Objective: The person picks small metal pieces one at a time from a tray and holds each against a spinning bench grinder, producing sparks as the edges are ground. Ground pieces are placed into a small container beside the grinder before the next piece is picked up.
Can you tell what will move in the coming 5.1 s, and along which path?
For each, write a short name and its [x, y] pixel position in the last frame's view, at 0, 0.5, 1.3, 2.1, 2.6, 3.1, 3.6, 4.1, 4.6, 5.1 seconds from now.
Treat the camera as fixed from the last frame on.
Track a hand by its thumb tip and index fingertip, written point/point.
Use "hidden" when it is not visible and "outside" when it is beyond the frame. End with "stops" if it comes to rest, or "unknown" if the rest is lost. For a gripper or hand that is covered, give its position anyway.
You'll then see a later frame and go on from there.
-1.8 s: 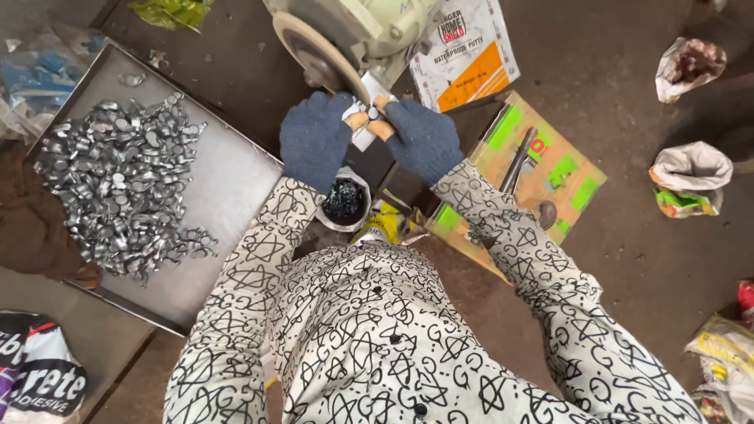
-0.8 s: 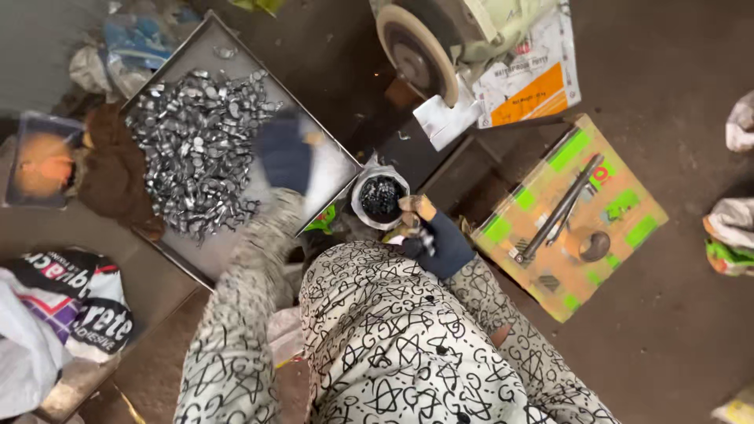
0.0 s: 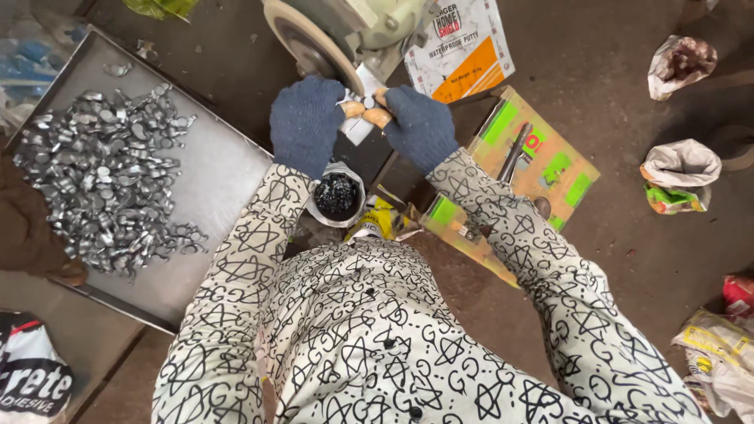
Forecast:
small shiny metal piece: hidden hidden [217, 162] [217, 162] [284, 137] [362, 107] [369, 102] [365, 101] hidden hidden
left hand: [359, 111]/[342, 102] [373, 118]/[367, 110] [331, 162]/[342, 136] [354, 116]/[350, 99] [240, 159]/[230, 136] [348, 112]/[342, 94] [357, 109]/[343, 100] [372, 118]/[360, 111] [195, 114]/[190, 84] [335, 124]/[331, 99]
right hand: [365, 115]/[378, 96] [375, 105]/[378, 80] [347, 167]/[357, 149] [373, 109]/[374, 83] [353, 200]/[349, 198] [367, 123]/[376, 104] [368, 120]/[378, 100] [372, 110]/[371, 84] [348, 197]/[356, 190] [358, 141]/[368, 125]

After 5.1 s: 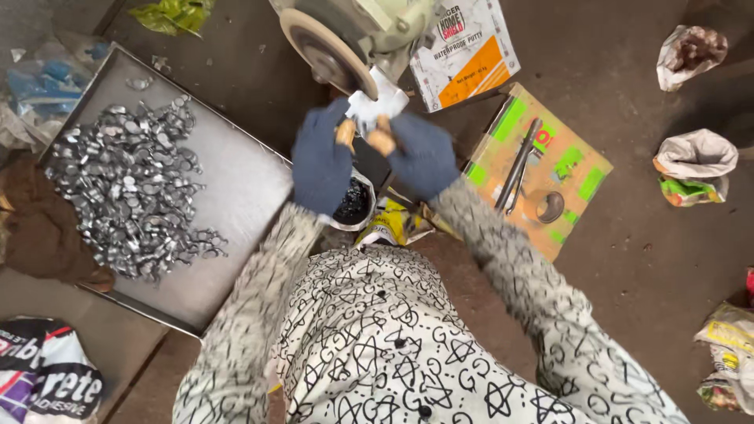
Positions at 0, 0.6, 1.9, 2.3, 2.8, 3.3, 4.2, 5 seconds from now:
small shiny metal piece: [363, 130] [380, 102] hidden hidden hidden hidden hidden hidden
left hand: [348, 124]/[344, 100] [360, 120]/[361, 99] [370, 128]/[358, 88] [376, 114]/[357, 106] [366, 119]/[357, 104] [374, 176]/[355, 152] [197, 256]/[171, 253] [225, 230]/[190, 207]
right hand: [371, 140]/[380, 124] [386, 112]/[382, 89] [383, 129]/[390, 113] [390, 120]/[392, 94] [389, 116]/[384, 92] [402, 161]/[389, 171] [191, 237]/[202, 233] [317, 193]/[325, 192]

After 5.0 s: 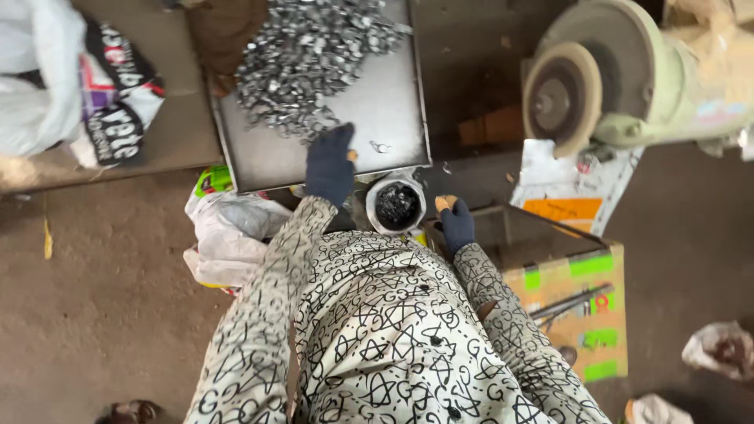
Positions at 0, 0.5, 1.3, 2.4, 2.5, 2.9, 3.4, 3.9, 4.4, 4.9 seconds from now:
small shiny metal piece: [381, 147] [503, 196] [548, 173] hidden hidden hidden hidden hidden hidden hidden
small shiny metal piece: hidden hidden hidden hidden [497, 185] [540, 173] hidden hidden hidden hidden
left hand: [357, 149]/[357, 111] [484, 197]/[507, 179] [524, 168]/[520, 154] [440, 162]/[450, 143] [493, 174]/[498, 160] [525, 171]/[514, 155] [511, 205]/[511, 200] [406, 147]/[425, 129] [512, 173]/[512, 161] [506, 166]/[513, 147]
right hand: [433, 188]/[434, 192] [492, 208]/[503, 192] [529, 178]/[552, 174] [452, 206]/[467, 196] [485, 200]/[501, 193] [532, 183]/[551, 180] [573, 204]/[562, 208] [430, 208]/[443, 188] [535, 182]/[550, 177] [520, 189]/[542, 180]

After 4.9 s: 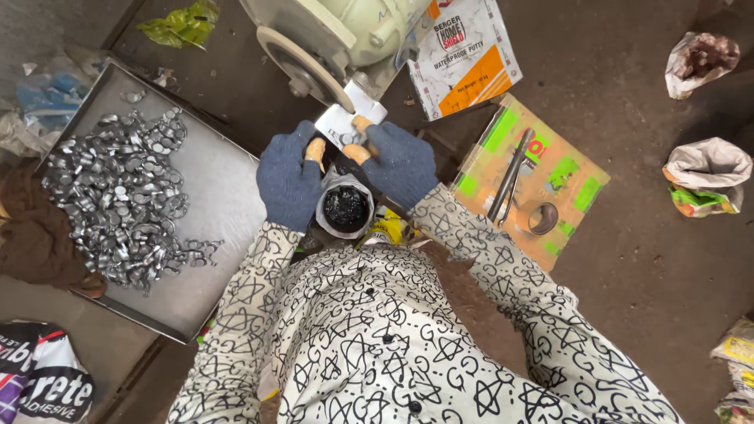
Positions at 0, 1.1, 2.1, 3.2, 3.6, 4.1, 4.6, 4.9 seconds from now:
left hand: [321, 145]/[311, 126] [322, 149]/[301, 117] [347, 173]/[353, 161] [353, 135]/[347, 118] [242, 169]/[189, 167] [357, 157]/[360, 139] [349, 128]/[337, 115] [346, 134]/[342, 108]
right hand: [348, 152]/[358, 127] [382, 183]/[364, 190] [358, 177]/[363, 162] [365, 129]/[367, 109] [356, 198]/[355, 207] [374, 163]/[378, 146] [359, 134]/[370, 118] [367, 126]/[368, 105]

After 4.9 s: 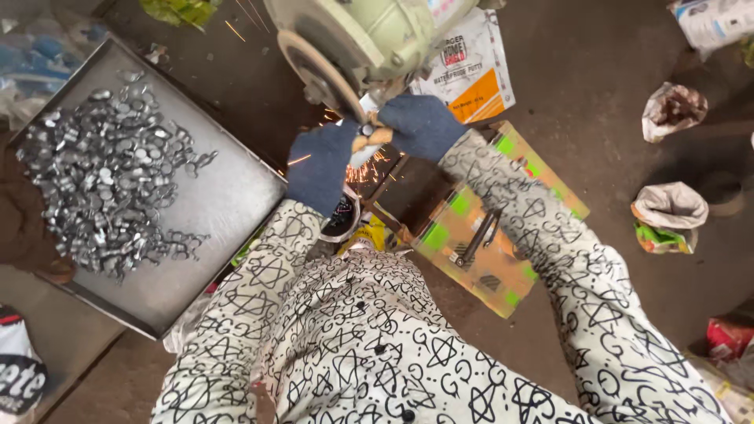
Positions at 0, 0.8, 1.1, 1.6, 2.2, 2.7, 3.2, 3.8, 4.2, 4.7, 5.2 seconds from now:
small shiny metal piece: hidden [289, 186] [367, 136] [369, 135] [369, 132] hidden hidden hidden hidden hidden hidden
small shiny metal piece: hidden hidden hidden hidden hidden hidden hidden [366, 181] [371, 134] [375, 134] hidden
left hand: [348, 144]/[347, 119] [278, 174]/[277, 152] [354, 143]/[348, 120] [356, 148]/[355, 130] [358, 142]/[346, 130] [311, 182]/[302, 171] [236, 172]/[231, 145] [354, 165]/[349, 155] [357, 138]/[341, 130] [368, 155]/[366, 143] [209, 183]/[203, 154]
right hand: [371, 140]/[375, 119] [328, 210]/[331, 196] [368, 154]/[381, 142] [370, 157]/[379, 130] [371, 145]/[374, 126] [371, 206]/[348, 217] [301, 233]/[304, 229] [357, 192]/[367, 172] [367, 149]/[381, 131] [376, 142]/[385, 118] [368, 236]/[361, 244]

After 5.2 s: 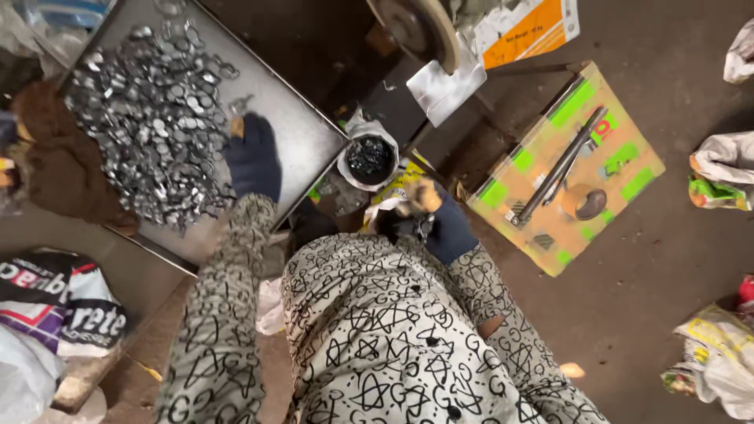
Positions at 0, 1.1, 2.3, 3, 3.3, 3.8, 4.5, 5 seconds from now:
small shiny metal piece: [239, 106] [443, 82] hidden hidden hidden hidden hidden hidden
small shiny metal piece: hidden [263, 117] hidden [462, 84] [459, 78] hidden hidden hidden
small shiny metal piece: hidden [231, 66] [231, 66] [231, 66] [231, 66] [231, 66] [409, 150] [436, 70]
left hand: [260, 129]/[253, 98] [427, 95]/[427, 63] [265, 96]/[253, 68] [428, 90]/[422, 76] [415, 94]/[414, 67] [352, 89]/[337, 64] [433, 163]/[415, 92] [431, 86]/[415, 72]
right hand: [428, 190]/[420, 198] [442, 104]/[454, 81] [401, 165]/[413, 160] [445, 101]/[459, 83] [450, 95]/[460, 71] [468, 145]/[432, 140] [425, 178]/[434, 137] [444, 95]/[463, 76]

